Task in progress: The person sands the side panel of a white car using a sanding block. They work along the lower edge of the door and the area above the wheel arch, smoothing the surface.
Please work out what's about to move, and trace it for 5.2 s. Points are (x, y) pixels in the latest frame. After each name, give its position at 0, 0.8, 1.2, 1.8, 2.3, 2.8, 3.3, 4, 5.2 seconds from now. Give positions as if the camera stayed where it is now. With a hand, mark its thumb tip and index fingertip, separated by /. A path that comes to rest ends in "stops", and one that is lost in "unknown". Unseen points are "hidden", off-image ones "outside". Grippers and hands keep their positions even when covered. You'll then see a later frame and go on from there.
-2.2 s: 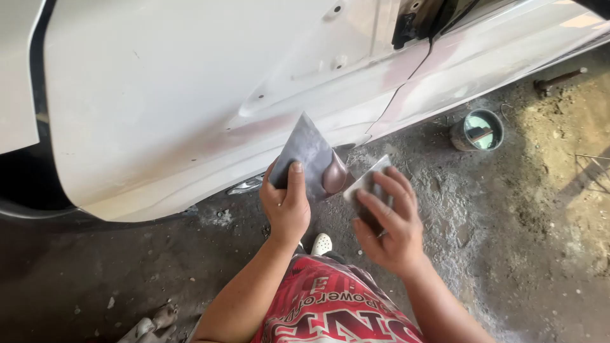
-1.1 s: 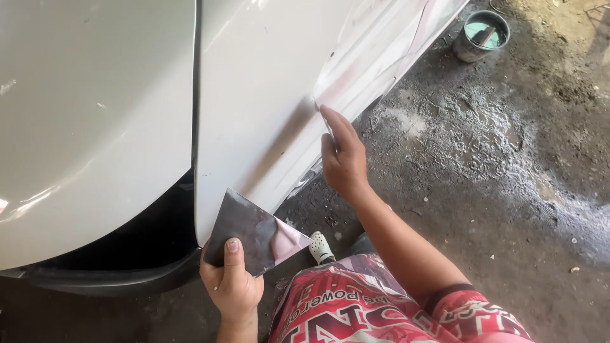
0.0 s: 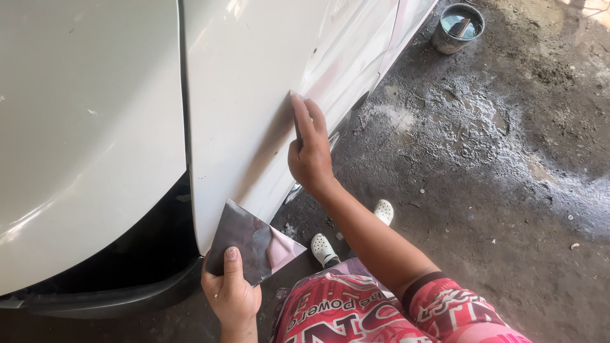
large metal putty blade with pink filler: (249, 243) (250, 242) (251, 243) (245, 214) (259, 203) (233, 205) (224, 224) (234, 217) (234, 227)
small metal putty spreader: (296, 126) (303, 151) (298, 133) (308, 186) (300, 196) (292, 205) (304, 123) (298, 137) (305, 126)
left hand: (231, 249)/(238, 237) (231, 246)/(234, 229) (232, 247)/(238, 234) (229, 219)/(228, 204) (239, 210)/(241, 195) (222, 218)/(220, 209) (211, 237)/(210, 219) (219, 231)/(220, 219) (213, 237)/(210, 220)
right hand: (305, 140)/(293, 96) (310, 162)/(297, 124) (307, 143)/(296, 102) (307, 202)/(295, 173) (327, 220)/(312, 196) (308, 232)/(278, 221) (312, 138)/(297, 100) (299, 154)/(292, 118) (299, 138)/(294, 111)

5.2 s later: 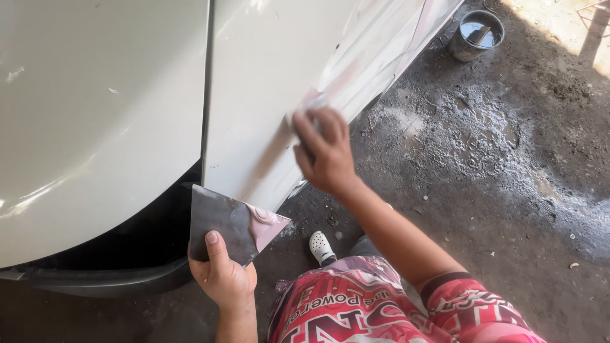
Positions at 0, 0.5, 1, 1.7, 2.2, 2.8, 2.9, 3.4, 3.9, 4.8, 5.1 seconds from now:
large metal putty blade with pink filler: (232, 223) (249, 223) (239, 235) (252, 229) (257, 228) (323, 224) (313, 224) (287, 244) (271, 221) (269, 238) (278, 217)
small metal putty spreader: (308, 126) (312, 194) (327, 136) (317, 112) (386, 79) (361, 187) (367, 172) (364, 130) (324, 202) (346, 103) (323, 221)
left hand: (210, 232)/(208, 214) (231, 230)/(229, 212) (216, 242)/(212, 222) (232, 232)/(234, 216) (237, 233)/(237, 216) (308, 205)/(322, 200) (294, 208)/(300, 190) (265, 234)/(263, 211) (250, 227)/(248, 208) (248, 240)/(250, 222) (263, 218)/(265, 202)
right hand: (301, 138)/(298, 110) (321, 211)/(304, 186) (328, 161)/(320, 138) (320, 133)/(311, 115) (388, 103)/(393, 76) (366, 175)/(369, 160) (373, 161)/(376, 153) (406, 113)/(366, 111) (344, 228)/(318, 211) (348, 122)/(338, 98) (352, 246)/(328, 222)

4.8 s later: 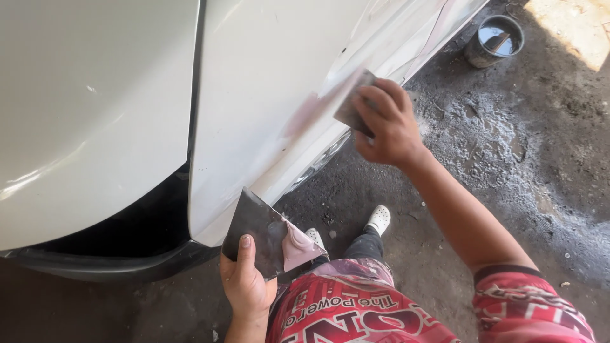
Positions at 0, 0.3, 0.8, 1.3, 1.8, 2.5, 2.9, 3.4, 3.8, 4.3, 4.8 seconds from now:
large metal putty blade with pink filler: (268, 237) (279, 216) (340, 193) (379, 167) (383, 155) (361, 132) (326, 144) (311, 182) (319, 174) (329, 161) (337, 170)
small metal putty spreader: (360, 105) (325, 229) (367, 199) (419, 190) (439, 169) (438, 134) (376, 149) (359, 79) (370, 96) (376, 112) (369, 112)
left hand: (246, 238)/(249, 219) (263, 216)/(267, 199) (336, 203)/(340, 189) (371, 158)/(376, 153) (365, 144)/(370, 132) (349, 136)/(353, 129) (322, 151)/(318, 141) (301, 185)/(300, 175) (308, 177)/(312, 171) (319, 161)/(318, 151) (325, 169)/(326, 163)
right hand: (360, 125)/(352, 99) (353, 258)/(330, 230) (362, 232)/(354, 205) (428, 224)/(415, 201) (445, 194)/(430, 172) (432, 161)/(438, 127) (375, 177)/(370, 153) (350, 99)/(352, 78) (363, 116)/(361, 97) (372, 128)/(372, 111) (379, 109)/(372, 111)

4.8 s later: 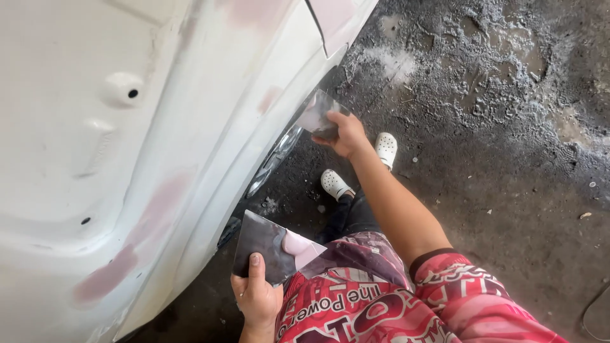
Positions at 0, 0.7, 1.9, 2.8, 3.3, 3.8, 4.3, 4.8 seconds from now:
large metal putty blade with pink filler: (272, 248) (290, 244) (280, 244) (255, 250) (235, 234) (180, 307) (197, 302) (204, 283)
small metal putty spreader: (321, 115) (353, 103) (287, 92) (293, 225) (335, 225) (293, 177) (255, 134) (284, 146)
left hand: (255, 256)/(260, 239) (271, 252)/(279, 235) (263, 253)/(274, 238) (240, 259)/(228, 233) (221, 249)/(228, 225) (169, 330)/(157, 295) (187, 321)/(182, 290) (190, 303)/(188, 278)
right hand: (331, 111)/(326, 110) (362, 119)/(350, 90) (285, 121)/(270, 100) (319, 259)/(283, 236) (352, 262)/(323, 234) (302, 206)/(278, 183) (267, 162)/(238, 144) (296, 175)/(276, 143)

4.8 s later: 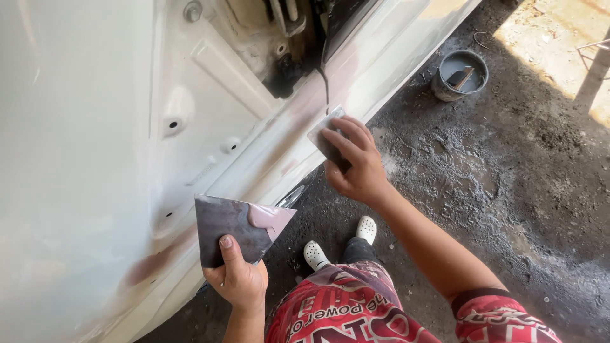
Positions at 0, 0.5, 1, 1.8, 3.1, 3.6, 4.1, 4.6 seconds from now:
large metal putty blade with pink filler: (238, 227) (257, 219) (263, 205) (219, 222) (320, 187) (352, 183) (331, 199) (290, 198)
small metal putty spreader: (331, 136) (315, 242) (337, 224) (299, 122) (389, 173) (393, 194) (393, 177) (336, 186)
left hand: (225, 237)/(226, 220) (249, 223)/(249, 205) (247, 224)/(255, 203) (209, 243)/(196, 217) (302, 187)/(304, 170) (347, 194)/(345, 186) (317, 203)/(311, 185) (285, 210)/(286, 198)
right hand: (332, 162)/(327, 132) (349, 263)/(317, 248) (349, 257)/(335, 220) (300, 156)/(295, 115) (404, 205)/(378, 174) (406, 228)/(383, 204) (413, 206)/(386, 188) (344, 221)/(333, 197)

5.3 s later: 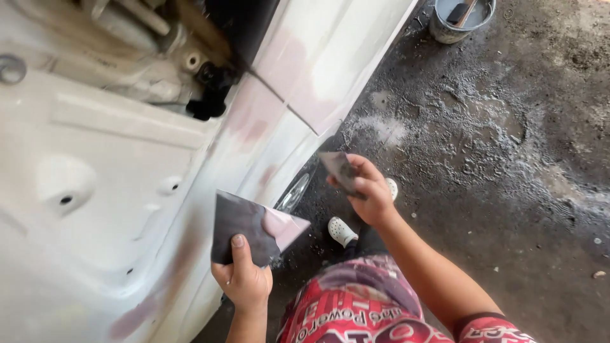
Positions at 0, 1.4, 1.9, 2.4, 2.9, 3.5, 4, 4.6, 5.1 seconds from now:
large metal putty blade with pink filler: (253, 227) (321, 234) (322, 232) (321, 226) (319, 224) (321, 225) (321, 227) (301, 196) (271, 190)
small metal putty spreader: (340, 172) (345, 85) (349, 79) (349, 77) (342, 79) (331, 85) (331, 84) (349, 134) (332, 170)
left hand: (239, 236)/(240, 218) (309, 229)/(305, 217) (310, 227)/(306, 214) (310, 221)/(311, 210) (307, 220)/(309, 210) (309, 221)/(313, 211) (311, 223)/(313, 213) (288, 198)/(285, 184) (262, 201)/(265, 190)
right hand: (357, 181)/(342, 158) (340, 110)/(339, 86) (346, 104)/(345, 80) (348, 104)/(343, 81) (345, 103)/(334, 81) (321, 111)/(322, 90) (325, 109)/(324, 89) (355, 152)/(339, 127) (339, 198)/(328, 167)

